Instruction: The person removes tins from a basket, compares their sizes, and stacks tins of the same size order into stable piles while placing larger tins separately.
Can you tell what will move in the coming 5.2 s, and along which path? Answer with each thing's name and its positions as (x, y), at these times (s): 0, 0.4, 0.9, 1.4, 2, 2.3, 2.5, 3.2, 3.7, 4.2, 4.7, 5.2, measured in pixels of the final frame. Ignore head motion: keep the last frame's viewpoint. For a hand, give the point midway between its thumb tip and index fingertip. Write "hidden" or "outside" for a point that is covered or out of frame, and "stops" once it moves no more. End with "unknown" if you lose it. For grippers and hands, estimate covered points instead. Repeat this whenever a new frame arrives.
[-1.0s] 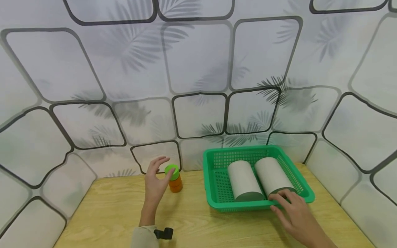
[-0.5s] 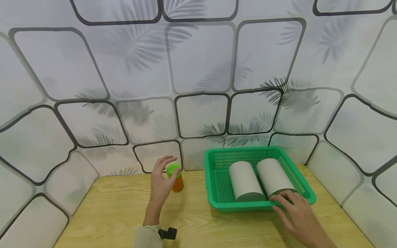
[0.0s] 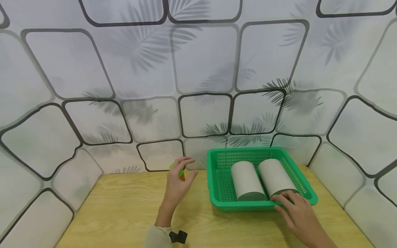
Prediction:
white cylindrical tin: (247, 181) (247, 181) (247, 181) (247, 181) (249, 181) (249, 181) (249, 181) (249, 179) (247, 171) (240, 165) (228, 165) (203, 163)
left hand: (197, 166) (220, 170) (237, 168) (243, 166) (247, 166) (246, 167) (245, 166) (245, 164) (243, 156) (236, 150) (221, 151) (195, 151)

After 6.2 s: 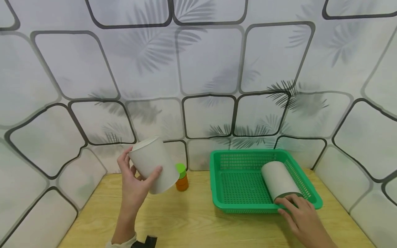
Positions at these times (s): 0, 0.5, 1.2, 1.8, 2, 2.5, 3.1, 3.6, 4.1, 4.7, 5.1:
white cylindrical tin: (154, 165) (140, 165) (146, 170) (152, 175) stops
left hand: (146, 157) (134, 158) (142, 164) (149, 169) (151, 170) (153, 172) (153, 172) (151, 170) (151, 164) (181, 168) (207, 171)

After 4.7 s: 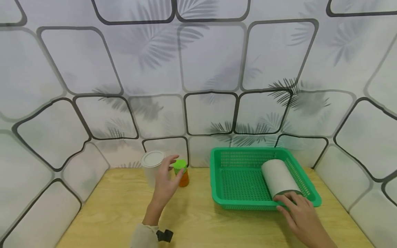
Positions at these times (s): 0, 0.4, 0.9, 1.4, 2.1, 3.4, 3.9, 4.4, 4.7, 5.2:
left hand: (182, 163) (207, 167) (232, 169) (253, 171) (265, 168) (271, 167) (274, 167) (277, 169) (277, 170) (274, 167)

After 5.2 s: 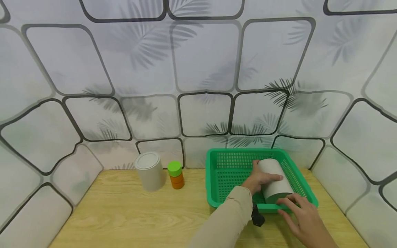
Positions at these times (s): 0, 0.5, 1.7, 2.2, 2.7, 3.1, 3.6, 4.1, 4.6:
white cylindrical tin: (274, 180) (270, 171) (250, 167) (232, 176) (208, 181) (189, 187) (165, 192) (145, 197) (140, 200)
left hand: (270, 169) (266, 158) (245, 152) (227, 162) (205, 170) (187, 180) (164, 187) (145, 191) (140, 193)

